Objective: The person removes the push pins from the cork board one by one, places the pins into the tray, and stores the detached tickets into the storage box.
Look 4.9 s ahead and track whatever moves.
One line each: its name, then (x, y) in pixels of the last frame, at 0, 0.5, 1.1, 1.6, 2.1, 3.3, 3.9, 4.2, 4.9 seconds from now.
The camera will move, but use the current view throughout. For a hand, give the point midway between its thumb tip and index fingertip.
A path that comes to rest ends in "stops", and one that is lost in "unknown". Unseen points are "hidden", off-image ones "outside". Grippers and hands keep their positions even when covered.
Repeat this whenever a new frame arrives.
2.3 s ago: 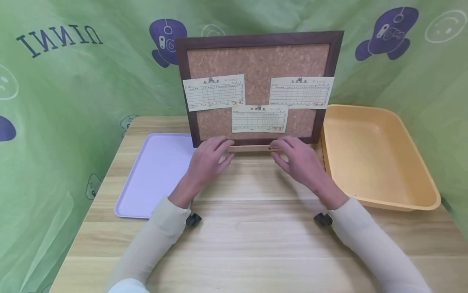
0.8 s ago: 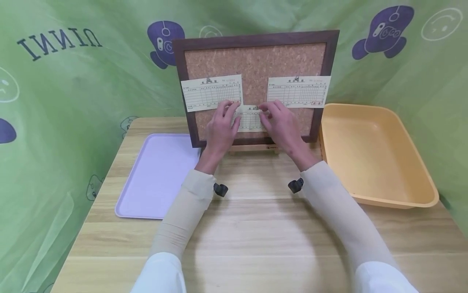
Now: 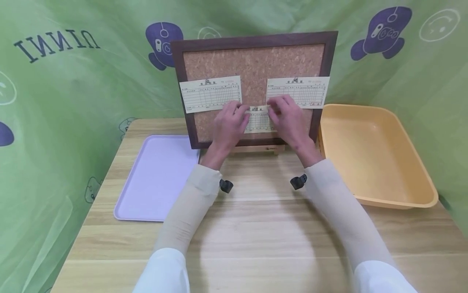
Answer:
pale yellow paper ticket: (257, 120) (257, 120) (257, 120) (257, 120) (257, 120) (259, 121) (261, 123) (267, 126) (306, 131)
small metal push pin: (255, 108) (256, 108) (257, 108) (258, 109) (258, 108) (257, 110) (254, 115) (246, 124) (206, 140)
left hand: (248, 110) (256, 108) (257, 107) (257, 108) (256, 109) (255, 110) (251, 118) (243, 127) (203, 143)
right hand: (269, 105) (280, 108) (283, 106) (283, 107) (285, 105) (285, 109) (285, 110) (292, 112) (339, 119)

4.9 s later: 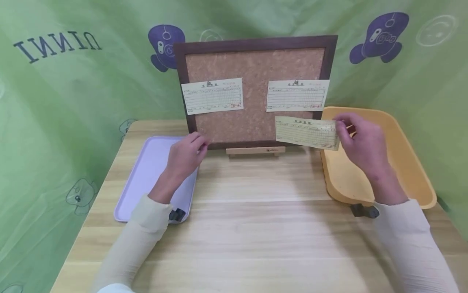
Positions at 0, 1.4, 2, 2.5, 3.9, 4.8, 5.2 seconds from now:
pale yellow paper ticket: (307, 133) (353, 154) (352, 166) (349, 170) stops
small metal push pin: (208, 142) (177, 167) (177, 173) (177, 176) (176, 177) hidden hidden
left hand: (205, 144) (174, 169) (174, 176) (174, 178) (182, 158) (200, 117) (204, 97)
right hand: (340, 121) (388, 142) (375, 155) (369, 162) (359, 148) (283, 127) (258, 108)

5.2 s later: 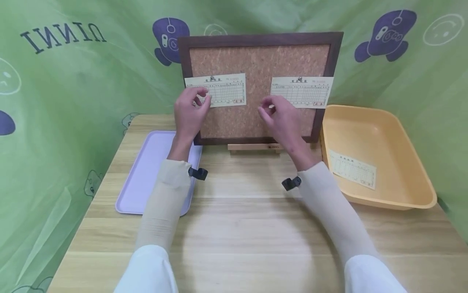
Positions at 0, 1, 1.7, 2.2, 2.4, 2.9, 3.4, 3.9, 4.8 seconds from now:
left hand: (207, 92) (211, 78) stops
right hand: (261, 104) (243, 78) stops

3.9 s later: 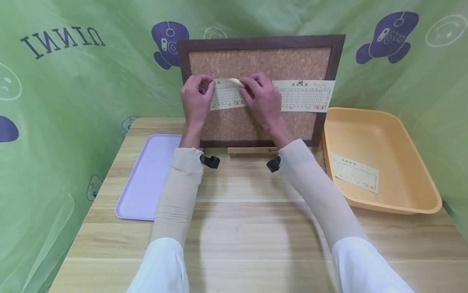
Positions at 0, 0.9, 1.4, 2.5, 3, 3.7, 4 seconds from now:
pale yellow paper ticket: (217, 95) (217, 95) (218, 95) (219, 100) (222, 103) (238, 114) (246, 121)
small metal push pin: (213, 81) (213, 82) (214, 82) (215, 90) (215, 101) (202, 119) (196, 127)
left hand: (211, 79) (210, 80) (210, 81) (212, 87) (213, 99) (200, 117) (194, 126)
right hand: (239, 82) (240, 81) (240, 85) (243, 86) (247, 92) (265, 102) (275, 108)

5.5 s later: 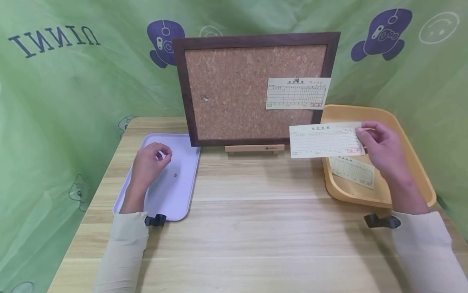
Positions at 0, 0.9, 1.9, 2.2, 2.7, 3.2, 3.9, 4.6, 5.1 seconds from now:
pale yellow paper ticket: (328, 140) (357, 149) (362, 157) (361, 159) (364, 166) (359, 170) (351, 170) stops
small metal push pin: (171, 155) (172, 159) (174, 168) (175, 169) (175, 170) (174, 171) hidden hidden hidden
left hand: (167, 154) (168, 159) (169, 169) (171, 171) (172, 172) (173, 174) (175, 165) (199, 153) (218, 139)
right hand: (359, 129) (385, 141) (386, 153) (385, 154) (384, 158) (380, 161) (382, 159) (371, 145) (350, 125)

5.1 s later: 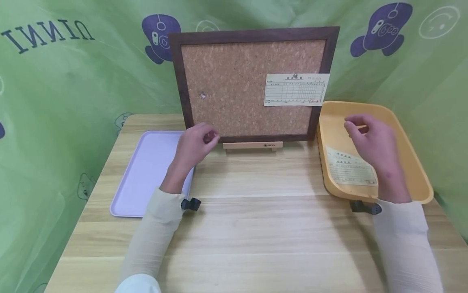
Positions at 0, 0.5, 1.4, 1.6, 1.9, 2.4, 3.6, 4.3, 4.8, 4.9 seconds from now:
left hand: (216, 136) (234, 124) (263, 97) (268, 91) (276, 88) (287, 80) (296, 73) (294, 73) (295, 79) (295, 79)
right hand: (348, 121) (337, 102) (327, 96) stops

